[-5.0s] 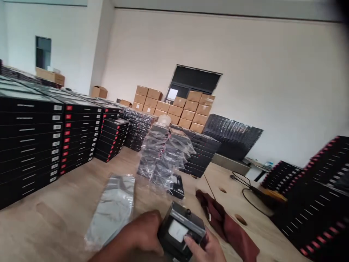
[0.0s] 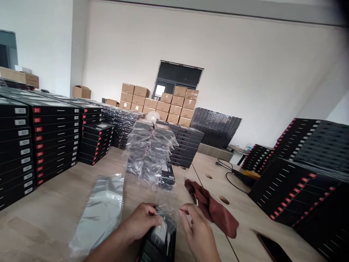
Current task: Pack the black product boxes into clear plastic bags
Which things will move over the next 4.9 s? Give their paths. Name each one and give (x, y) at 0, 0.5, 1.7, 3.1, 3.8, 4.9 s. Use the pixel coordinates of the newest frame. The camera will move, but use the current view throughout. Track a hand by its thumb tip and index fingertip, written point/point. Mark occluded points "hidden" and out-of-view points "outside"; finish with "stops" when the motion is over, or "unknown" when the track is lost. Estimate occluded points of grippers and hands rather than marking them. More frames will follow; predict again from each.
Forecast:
black product box: (159, 239) (159, 239) (157, 248) (154, 243) (156, 238) (157, 229)
left hand: (164, 220)/(162, 224) (165, 219)/(160, 222) (160, 238)/(162, 213) (159, 227)/(161, 212) (159, 215)/(162, 208) (155, 201)/(158, 198)
right hand: (179, 213)/(178, 212) (176, 220)/(174, 219) (177, 218)/(176, 223) (173, 218)/(167, 221) (182, 212)/(182, 222) (179, 212)/(178, 216)

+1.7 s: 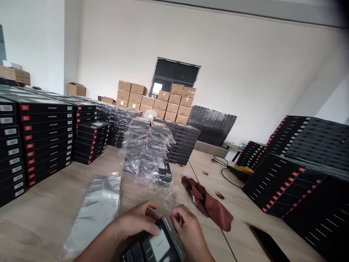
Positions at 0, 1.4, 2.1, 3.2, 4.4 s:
black product box: (154, 245) (152, 241) (153, 236) (154, 226) (164, 216)
clear plastic bag: (166, 208) (166, 204) (167, 206) (163, 197) (166, 203)
left hand: (157, 235)/(159, 210) (157, 224)/(158, 209) (156, 212)/(159, 205) (152, 199)/(156, 196) (151, 226)/(152, 216)
right hand: (174, 215)/(173, 220) (170, 215)/(165, 218) (179, 209)/(179, 218) (175, 209)/(175, 213) unknown

